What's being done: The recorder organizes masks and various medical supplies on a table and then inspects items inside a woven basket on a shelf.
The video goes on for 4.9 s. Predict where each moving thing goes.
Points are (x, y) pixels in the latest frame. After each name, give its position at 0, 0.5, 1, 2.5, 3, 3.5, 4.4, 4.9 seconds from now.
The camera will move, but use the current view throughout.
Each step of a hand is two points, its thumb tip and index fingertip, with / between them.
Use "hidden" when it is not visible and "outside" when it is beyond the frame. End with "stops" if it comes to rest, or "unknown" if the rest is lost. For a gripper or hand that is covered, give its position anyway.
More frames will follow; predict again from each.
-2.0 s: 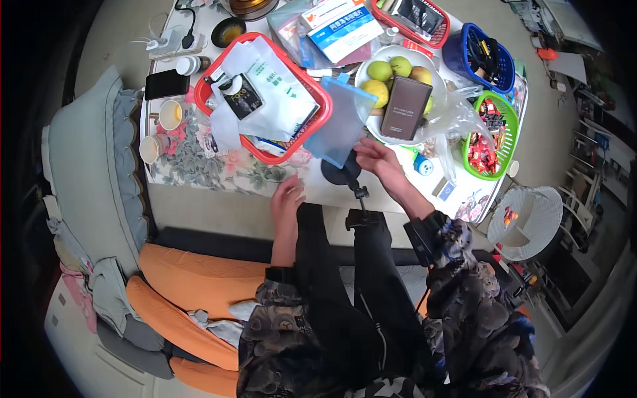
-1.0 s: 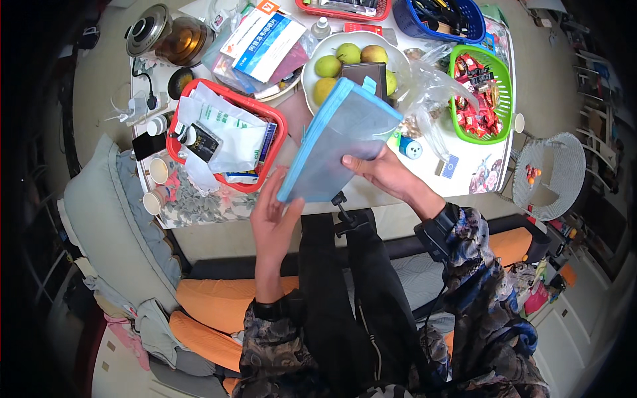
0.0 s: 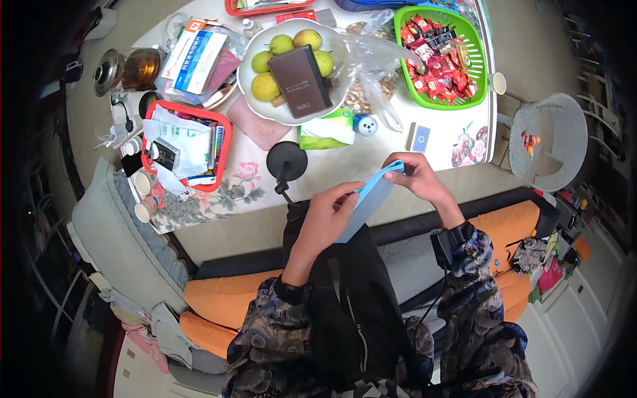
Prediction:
blue mesh zipper pouch: (368, 199) (381, 190) (373, 170) (387, 197) (383, 202) (366, 172) (363, 163) (371, 164)
brown notebook: (300, 82) (300, 82) (300, 82) (300, 82) (300, 82) (300, 82) (304, 86) (374, 128)
left hand: (356, 199)/(360, 182) (357, 192)/(360, 185) (304, 170)/(315, 157) (354, 195)/(359, 191) (349, 205)/(353, 199) (352, 195)/(348, 195) (353, 182)/(349, 177) (354, 182)/(348, 176)
right hand: (385, 176)/(385, 174) (392, 180)/(392, 178) (411, 155)/(413, 155) (413, 193)/(410, 187) (406, 192)/(402, 188) (338, 107)/(332, 87) (312, 94)/(318, 78) (381, 137)/(382, 117)

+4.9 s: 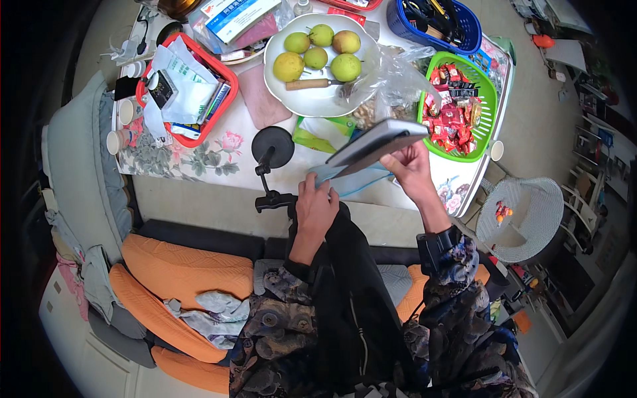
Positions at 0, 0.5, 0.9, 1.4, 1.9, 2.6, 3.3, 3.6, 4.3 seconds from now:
blue mesh zipper pouch: (353, 179) (343, 180) (350, 171) (352, 180) (349, 180) (378, 178) (366, 187) (376, 194) (322, 117)
brown notebook: (376, 145) (378, 170) (346, 177) (349, 178) (345, 175) (380, 175) hidden hidden hidden
left hand: (331, 191)/(326, 183) (335, 191)/(326, 175) (336, 185)/(326, 175) (334, 187)/(331, 174) (326, 182)/(324, 172) (332, 188)/(332, 175) (319, 193)/(326, 185) (334, 196)/(340, 191) (253, 96)/(253, 92)
right hand: (379, 156)/(387, 138) (381, 178)/(384, 162) (376, 185)/(365, 168) (369, 180)/(364, 168) (362, 181)/(357, 170) (339, 193)/(338, 181) (411, 183)/(409, 178) (417, 181)/(413, 176) (363, 152)/(365, 127)

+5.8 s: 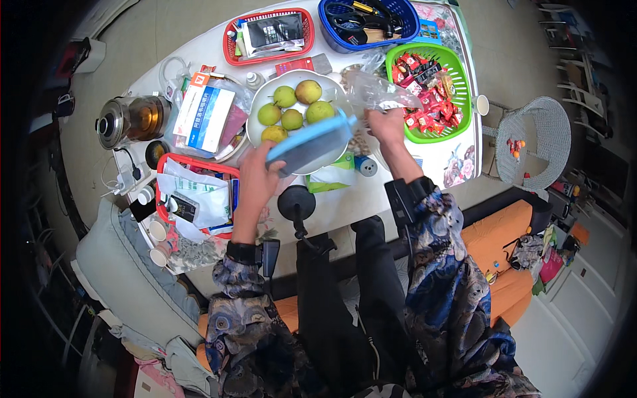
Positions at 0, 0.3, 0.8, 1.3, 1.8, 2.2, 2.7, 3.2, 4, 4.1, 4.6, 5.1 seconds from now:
blue mesh zipper pouch: (312, 144) (305, 136) (312, 130) (298, 134) stops
clear plastic bag: (378, 93) (393, 95) (415, 105) (398, 136) (367, 148) (360, 156) (349, 158) (346, 198) (337, 178) (343, 176) (347, 167) (307, 199)
left hand: (281, 163)/(275, 149) (275, 153)/(269, 137) (297, 142)/(290, 109) (360, 178)/(366, 162) (320, 198)/(329, 179) (324, 189)/(326, 162) (322, 179)/(332, 163) (292, 182)/(297, 179) (311, 198)/(312, 165) (310, 192)/(309, 166) (324, 184)/(319, 170) (301, 182)/(308, 174)
right hand: (370, 110)/(371, 108) (395, 113)/(389, 108) (429, 119)/(424, 106) (407, 148)/(404, 132) (377, 164)/(364, 139) (383, 187)/(363, 142) (388, 173)/(375, 147) (385, 165)/(377, 166) (372, 195)/(368, 171) (374, 180)/(370, 161) (353, 163)/(349, 146) (330, 218)/(314, 181)

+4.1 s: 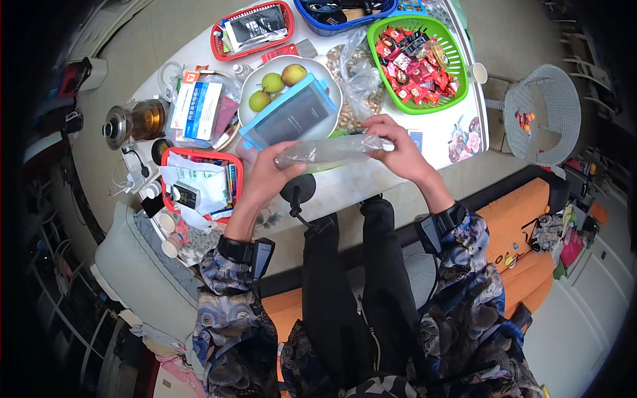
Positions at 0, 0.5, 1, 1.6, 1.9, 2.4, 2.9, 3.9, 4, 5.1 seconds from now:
clear plastic bag: (333, 150) (334, 139) (296, 175) (312, 135) (316, 134) (315, 127) (295, 140) (301, 138) (303, 138) (191, 188)
left hand: (303, 170)/(301, 145) (313, 160)/(311, 148) (289, 159)/(301, 153) (305, 139)/(305, 128) (305, 136)/(309, 123) (296, 143)/(312, 120) (252, 185)/(254, 184) (234, 249)/(241, 261) (231, 247)/(238, 259) (211, 215)/(201, 208)
right hand: (367, 153)/(361, 134) (339, 136)/(336, 120) (324, 194)/(303, 157) (347, 162)/(332, 145) (331, 158)/(319, 134) (338, 149)/(335, 145) (384, 179)/(391, 198) (335, 134)/(314, 115) (338, 133)/(318, 116) (215, 195)/(214, 186)

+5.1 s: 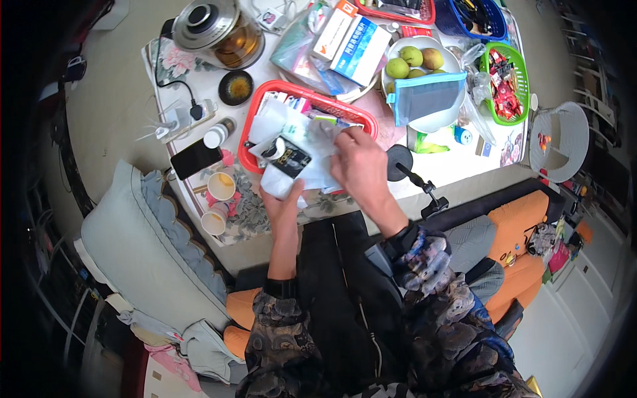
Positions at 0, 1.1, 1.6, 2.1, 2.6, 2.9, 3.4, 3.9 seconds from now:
clear plastic bag: (326, 137) (337, 111) (350, 121) stops
bunch of white mask packets: (304, 151) (304, 151) (304, 151) (312, 158) (322, 229) (332, 220) (350, 226) (315, 159)
small black box: (288, 156) (288, 156) (288, 156) (281, 142) (240, 144) (265, 125) (294, 110) (294, 110)
left hand: (300, 180)/(275, 170) (286, 182)/(270, 181) (281, 189)/(267, 180) (293, 151)/(276, 145) (243, 153)/(238, 148) (259, 135)/(248, 130) (278, 145)/(267, 122) (288, 201)/(259, 135)
right hand: (338, 154)/(340, 143) (352, 125)/(349, 108) (364, 176)/(362, 158) (317, 167)/(318, 163) (356, 252)/(355, 245) (371, 241)/(373, 236) (381, 241)/(380, 232) (353, 149)/(358, 138)

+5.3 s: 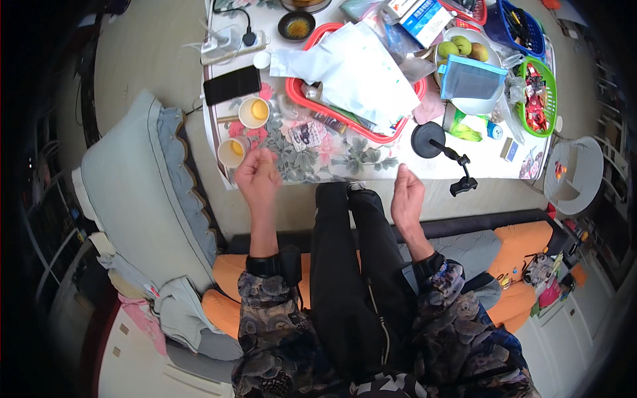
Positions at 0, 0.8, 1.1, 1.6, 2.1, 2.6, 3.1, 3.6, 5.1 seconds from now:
left hand: (265, 148)/(274, 155) (295, 187)/(293, 181) (268, 191)/(268, 186) (233, 196)/(232, 189) (237, 181)/(235, 170) (215, 189)/(215, 181) (167, 194)/(166, 188) (146, 193)/(146, 188) (136, 6)/(135, 8)
right hand: (406, 164)/(399, 186) (357, 164)/(354, 151) (328, 150)/(331, 142) (276, 172)/(272, 156) (290, 182)/(283, 175) (259, 203)/(255, 201) (203, 206)/(202, 202) (174, 182)/(180, 187) (143, 40)/(149, 33)

